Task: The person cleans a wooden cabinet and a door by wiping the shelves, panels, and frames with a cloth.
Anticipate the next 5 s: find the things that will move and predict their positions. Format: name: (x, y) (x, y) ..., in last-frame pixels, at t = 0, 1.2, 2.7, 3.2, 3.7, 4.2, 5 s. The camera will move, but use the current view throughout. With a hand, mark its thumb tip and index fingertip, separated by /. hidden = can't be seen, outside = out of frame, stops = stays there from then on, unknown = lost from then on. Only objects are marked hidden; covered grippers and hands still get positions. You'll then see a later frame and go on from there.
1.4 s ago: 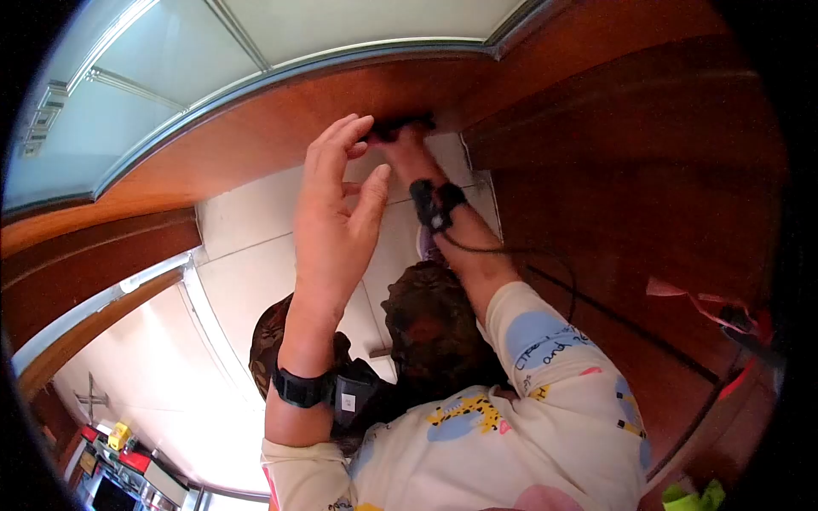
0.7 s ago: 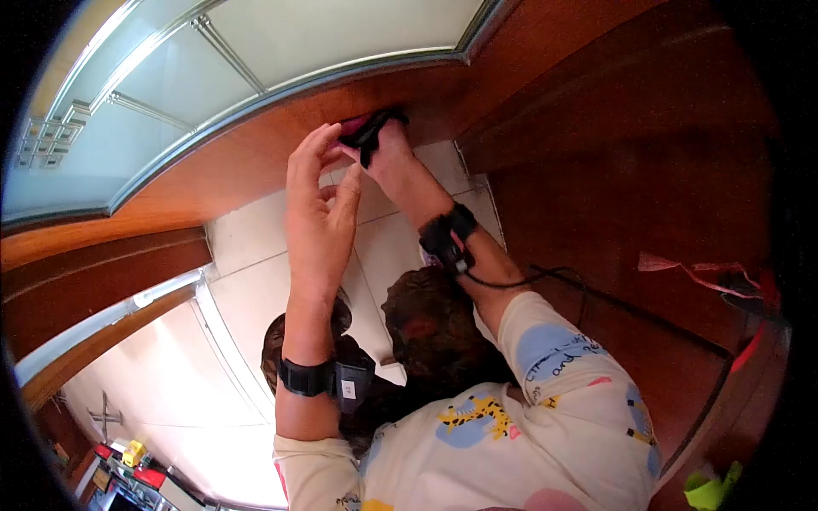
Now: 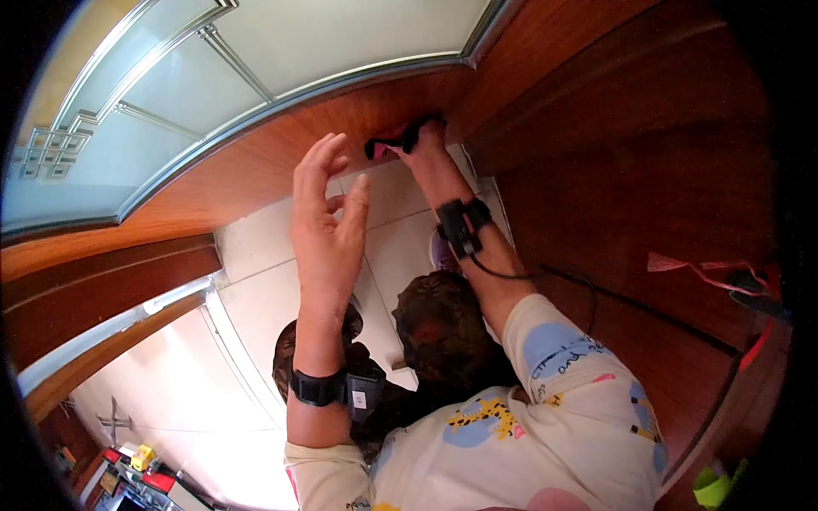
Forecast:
pink cloth with black trim: (400, 139) (383, 125) (432, 144) (360, 151) (457, 121) (452, 138) (457, 142)
left hand: (363, 179)/(344, 139) (271, 179)/(230, 150) (304, 184)/(266, 150) (307, 176)/(270, 143) (320, 180)/(278, 144) (338, 194)/(295, 152) (353, 209)/(311, 168)
right hand: (425, 102)/(399, 93) (404, 112)/(389, 106) (425, 141)/(433, 134) (371, 140)/(368, 137) (467, 112)/(465, 108) (459, 125)/(453, 121) (458, 136)/(460, 126)

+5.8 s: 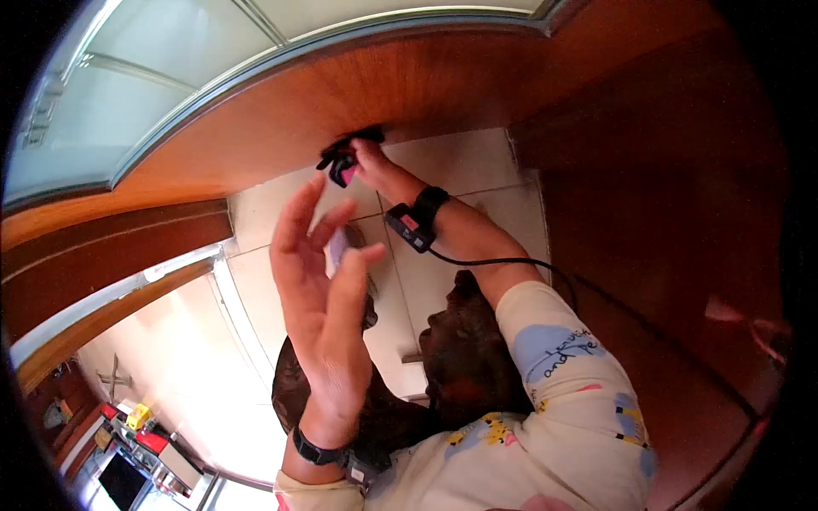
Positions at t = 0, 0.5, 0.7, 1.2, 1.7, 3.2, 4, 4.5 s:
pink cloth with black trim: (346, 153) (414, 258) (402, 316) (322, 323) (289, 323) (171, 355) (106, 339) hidden
left hand: (351, 255)/(300, 185) (241, 255)/(218, 215) (307, 296)/(329, 232) (280, 303)/(275, 277) (219, 314)/(224, 272) (173, 362)/(138, 321) (139, 372)/(103, 353) (131, 352)/(99, 340)
right hand: (343, 137)/(335, 134) (455, 213)/(401, 212) (473, 325)/(386, 305) (351, 356)/(353, 266) (291, 292)/(267, 282) (158, 368)/(152, 335) (84, 316)/(94, 309) unknown

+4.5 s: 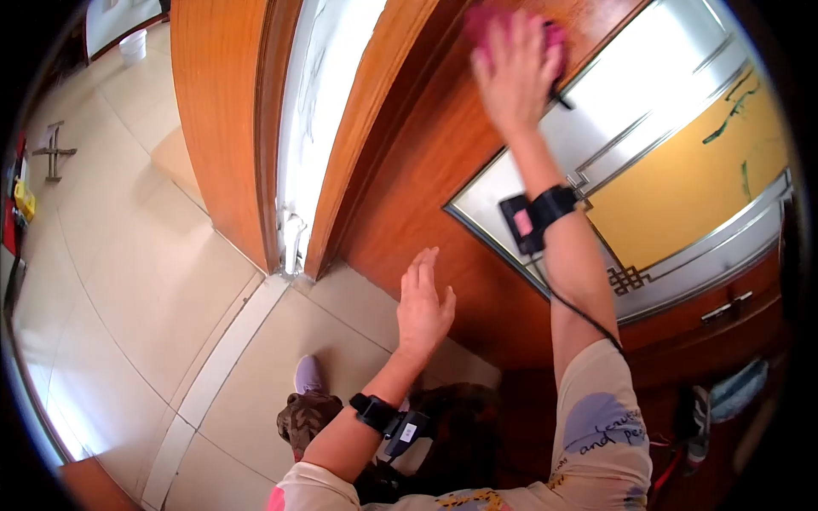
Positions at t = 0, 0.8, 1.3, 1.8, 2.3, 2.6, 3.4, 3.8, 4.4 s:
pink cloth with black trim: (516, 46) (665, 17) (409, 200) (434, 158) (384, 244) (386, 208) (357, 267) (443, 311) (457, 276)
left hand: (447, 289)/(436, 251) (436, 273)/(433, 248) (438, 346)/(433, 337) (429, 337)/(429, 336) (430, 348)/(428, 338) (425, 366)/(426, 350) (401, 364)/(405, 341) (416, 380)/(424, 355) (434, 381)/(434, 365)
right hand: (480, 52)/(499, 25) outside (411, 225)/(395, 204) (416, 173)/(413, 150) (392, 249)/(379, 238) (387, 226)/(376, 212) (365, 280)/(356, 268) (442, 320)/(434, 311) (472, 291)/(452, 278)

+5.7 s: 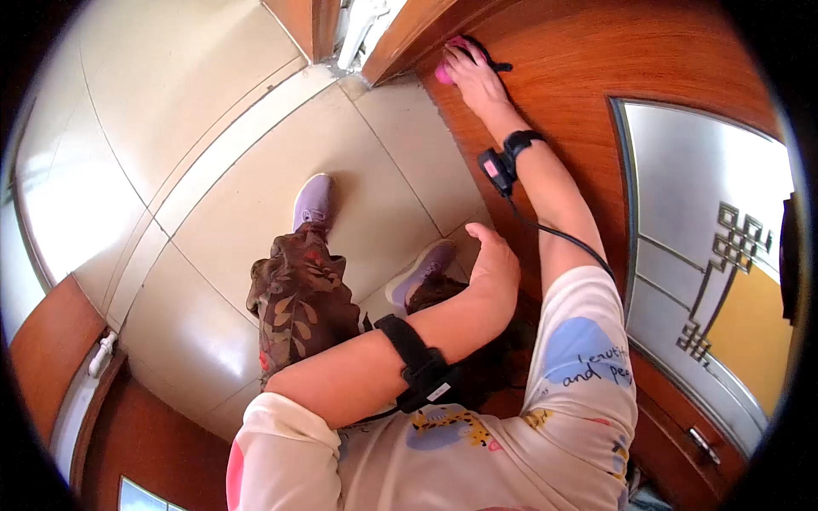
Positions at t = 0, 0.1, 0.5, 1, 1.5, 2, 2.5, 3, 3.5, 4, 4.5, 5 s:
pink cloth with black trim: (459, 60) (457, 69) (507, 191) (448, 80) (496, 156) (515, 175) (475, 96) (493, 164) (437, 77) (484, 188) (416, 90) (430, 103)
left hand: (487, 279)/(488, 255) (487, 278)/(488, 254) (479, 290)/(484, 261) (458, 273)/(455, 253) (470, 291)/(472, 264) (482, 316)/(485, 292) (489, 304)/(497, 272) (484, 310)/(489, 282) (457, 299)/(461, 269) (463, 322)/(473, 290) (459, 306)/(470, 274) (461, 301)/(471, 276)
right hand: (463, 80)/(450, 57) (462, 90)/(449, 68) (508, 209)/(499, 189) (452, 97)/(441, 78) (498, 173)/(489, 150) (518, 197)/(509, 175) (483, 118)/(472, 97) (497, 181)/(487, 163) (437, 96)/(431, 80) (473, 201)/(473, 192) (436, 79)/(427, 78) (443, 94)/(443, 96)

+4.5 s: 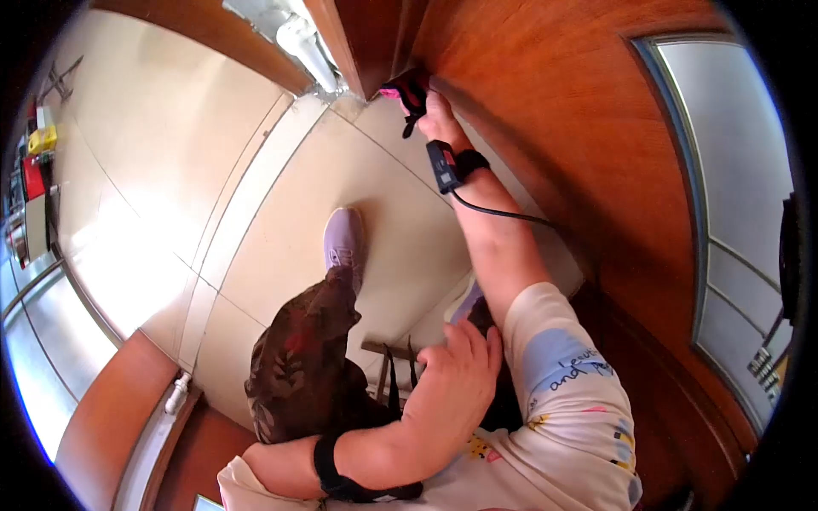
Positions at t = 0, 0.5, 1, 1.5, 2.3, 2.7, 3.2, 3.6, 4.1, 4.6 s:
pink cloth with black trim: (408, 93) (432, 101) (532, 205) (480, 135) (532, 190) (585, 250) (544, 169) (581, 229) (615, 200) (639, 184)
left hand: (464, 373)/(478, 332) (470, 363)/(487, 328) (479, 386)/(502, 356) (491, 370)/(512, 342) (515, 368)/(523, 346) (518, 363)/(516, 355) (517, 363)/(513, 360) (518, 374)/(515, 370) (508, 391)/(508, 387) (497, 404)/(507, 390)
right hand: (426, 74)/(415, 76) (444, 87)/(445, 89) (530, 206)/(526, 204) (496, 133)/(495, 123) (555, 191)/(552, 178) (585, 248)/(584, 242) (568, 180)/(563, 167) (589, 234)/(592, 231) (638, 223)/(634, 202) (665, 217)/(651, 185)

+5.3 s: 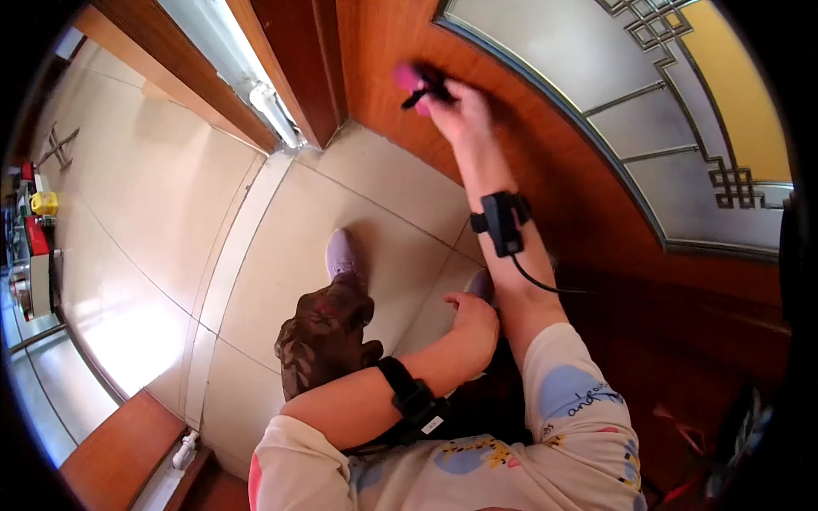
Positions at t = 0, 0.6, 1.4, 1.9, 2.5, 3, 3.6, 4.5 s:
pink cloth with black trim: (421, 87) (453, 143) (469, 132) (466, 133) (534, 156) (495, 175) (478, 173) (485, 197)
left hand: (465, 352)/(472, 325) (462, 361)/(471, 333) (475, 358)/(480, 339) (470, 355)/(476, 335) (480, 348)/(481, 330) (476, 333)/(476, 318) (473, 341)/(476, 321) (475, 342)/(472, 326)
right hand: (444, 82)/(435, 74) (461, 139)/(460, 129) (477, 133)/(482, 129) (486, 135)/(481, 127) (561, 167)/(562, 159) (516, 178)/(520, 174) (497, 175)/(502, 169) (501, 198)/(510, 197)

